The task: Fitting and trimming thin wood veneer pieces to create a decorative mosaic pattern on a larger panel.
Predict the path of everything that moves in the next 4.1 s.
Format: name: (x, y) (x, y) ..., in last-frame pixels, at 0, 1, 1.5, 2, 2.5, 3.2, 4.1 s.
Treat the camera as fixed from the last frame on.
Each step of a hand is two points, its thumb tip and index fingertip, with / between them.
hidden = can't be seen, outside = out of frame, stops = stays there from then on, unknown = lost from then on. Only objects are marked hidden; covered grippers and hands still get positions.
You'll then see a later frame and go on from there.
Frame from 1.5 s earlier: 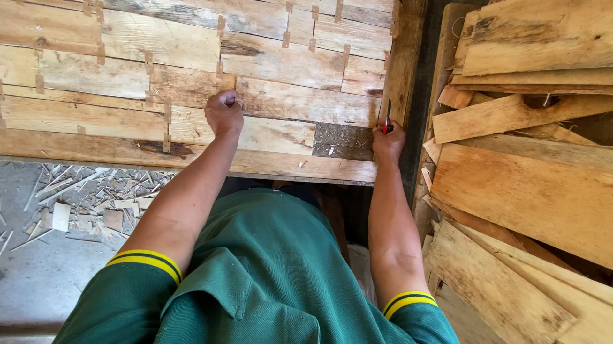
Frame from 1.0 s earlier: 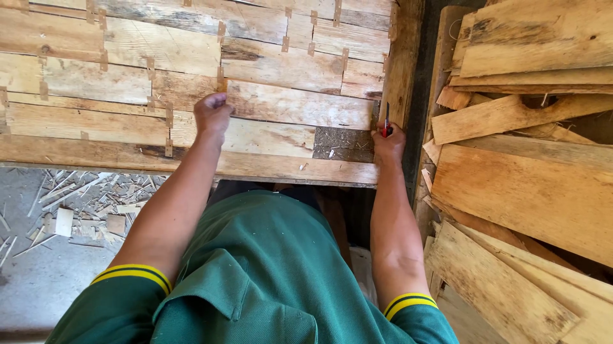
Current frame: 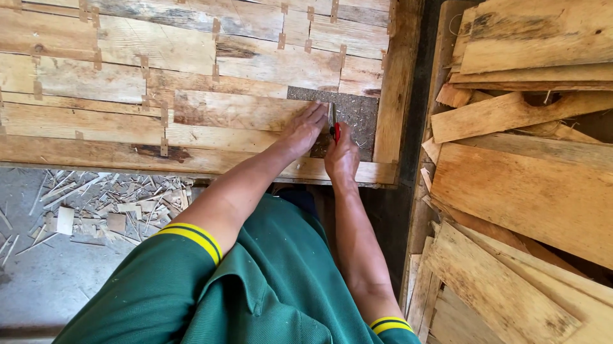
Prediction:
red utility knife: (336, 128) (330, 119) (328, 117) (328, 117) (327, 118) (327, 128) (328, 121)
right hand: (333, 140)/(343, 121) (330, 134)/(334, 118) (330, 132)/(332, 113) (331, 130)/(332, 115) (328, 132)/(331, 115) (329, 148)/(331, 131) (327, 134)/(332, 117)

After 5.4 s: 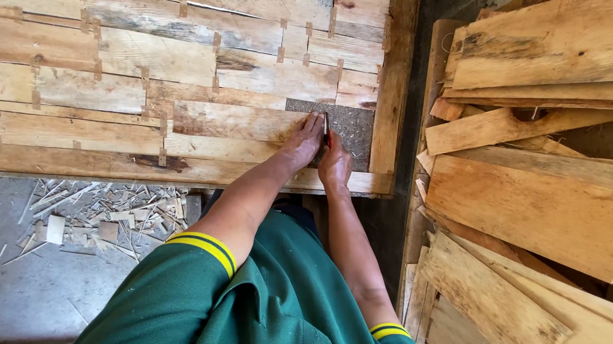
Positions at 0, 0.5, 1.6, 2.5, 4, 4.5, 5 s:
red utility knife: (328, 135) (330, 134) (332, 157) (338, 112) (344, 114) (347, 119) (311, 116)
pale wood veneer strip: (249, 122) (250, 122) (249, 119) (254, 129) (231, 152) (183, 153) (187, 159)
left hand: (317, 142)/(320, 125) (316, 141)/(321, 125) (314, 141)/(323, 124) (258, 144)/(264, 112) (214, 144)/(243, 146) (159, 154)/(195, 143) (164, 153)/(183, 149)
right hand: (328, 147)/(333, 130) (327, 147)/(333, 131) (335, 169)/(334, 154) (330, 120)/(337, 123) (337, 121)/(346, 121) (345, 128)/(349, 122) (313, 125)/(316, 118)

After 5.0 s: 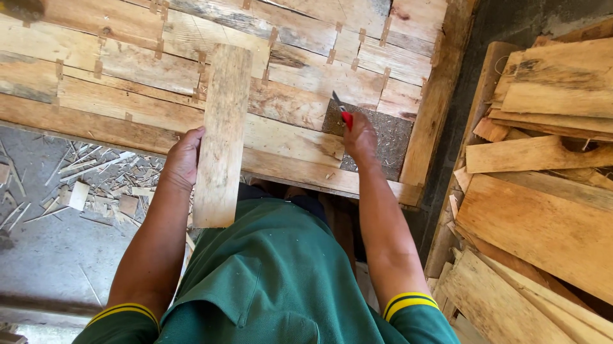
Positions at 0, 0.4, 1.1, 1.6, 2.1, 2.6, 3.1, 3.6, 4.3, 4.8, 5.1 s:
red utility knife: (346, 116) (334, 117) (373, 168) (419, 160) (425, 140) (425, 136) (426, 136) (430, 136) (429, 137) (428, 136) (400, 136)
pale wood veneer strip: (222, 137) (227, 136) (295, 120) (339, 134) (343, 119) (343, 117) (344, 117) (346, 116) (348, 117) (343, 115) (340, 116)
left hand: (203, 127)/(220, 127) (208, 130)/(214, 128) (294, 106)/(297, 105) (310, 121)/(301, 111) (281, 106)/(278, 99) (286, 108)/(281, 100) (288, 108)/(281, 100) (289, 108)/(281, 100) (285, 102)/(288, 94) (306, 114)/(310, 110) (307, 114)/(308, 113)
right hand: (346, 124)/(350, 118) (344, 126)/(348, 120) (367, 159)/(369, 155) (403, 152)/(408, 149) (413, 139)/(415, 136) (411, 137)/(417, 135) (407, 137)/(418, 136) (410, 137)/(421, 134) (410, 137)/(420, 135) (411, 135)/(420, 134) (388, 137)/(389, 134)

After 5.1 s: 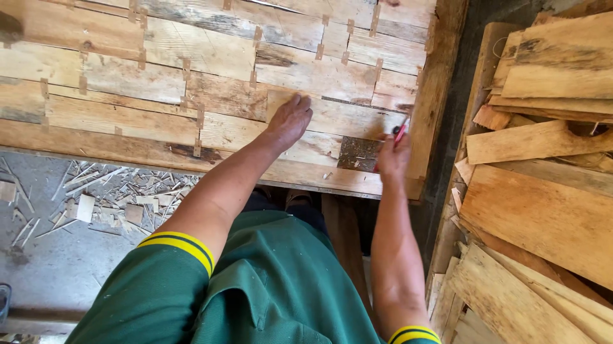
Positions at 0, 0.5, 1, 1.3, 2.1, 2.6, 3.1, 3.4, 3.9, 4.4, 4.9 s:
red utility knife: (399, 134) (317, 130) (316, 125) (316, 123) (313, 121) (311, 120) (309, 123) (310, 125) (309, 132) (308, 142) (307, 149)
left hand: (302, 118)/(303, 117) (296, 122)/(307, 107) stops
right hand: (388, 136)/(388, 132) (318, 145)/(325, 123) (314, 141)/(321, 120) (315, 146)/(321, 120) (311, 144)/(318, 118) (310, 139)/(315, 116) (309, 141)/(314, 119) (309, 144)/(314, 122) (310, 151)/(314, 128) (307, 160)/(313, 140) (306, 167)/(310, 147)

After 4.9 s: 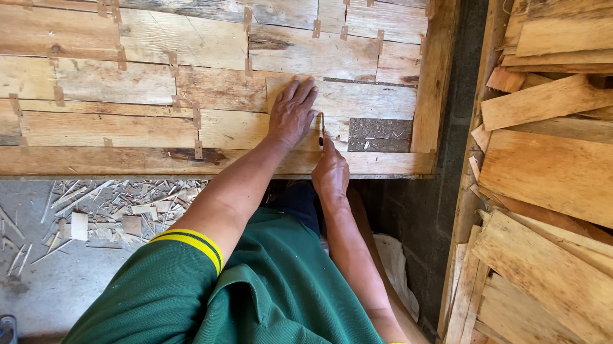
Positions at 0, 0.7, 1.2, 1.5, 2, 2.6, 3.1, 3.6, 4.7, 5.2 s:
red utility knife: (323, 137) (330, 146) (353, 171) (358, 170) (347, 162) (308, 89) (305, 86) (303, 85) (304, 95) (305, 104)
pale wood veneer strip: (342, 98) (339, 100) (342, 100) (345, 90) (329, 77) (322, 79) stops
left hand: (317, 113)/(315, 87) (314, 115)/(314, 90) (313, 113)/(312, 79) (315, 81)/(316, 75) (297, 68)/(296, 58) (289, 93)/(296, 70) (291, 93)/(295, 68) (291, 91)/(297, 68) (290, 91)/(295, 68) (297, 91)/(296, 71)
right hand: (324, 155)/(326, 133) (332, 159)/(335, 138) (351, 181)/(357, 162) (355, 179)/(361, 159) (345, 170)/(349, 152) (310, 107)/(312, 79) (310, 106)/(310, 76) (309, 106)/(310, 80) (311, 117)/(308, 90) (311, 122)/(308, 100)

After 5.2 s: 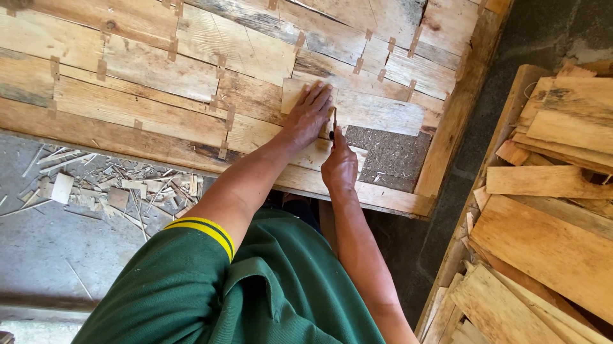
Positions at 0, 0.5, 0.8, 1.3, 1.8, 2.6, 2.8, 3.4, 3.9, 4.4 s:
red utility knife: (334, 132) (333, 141) (334, 151) (344, 121) (340, 118) (338, 125) (335, 133) (341, 149) (341, 115) (339, 115)
right hand: (335, 150)/(337, 129) (335, 160)/(337, 136) (336, 169)/(336, 148) (343, 139)/(351, 114) (339, 137)/(347, 112) (339, 143)/(341, 121) (337, 154)/(338, 130) (345, 163)/(343, 145) (343, 132)/(348, 110) (340, 131)/(346, 111)

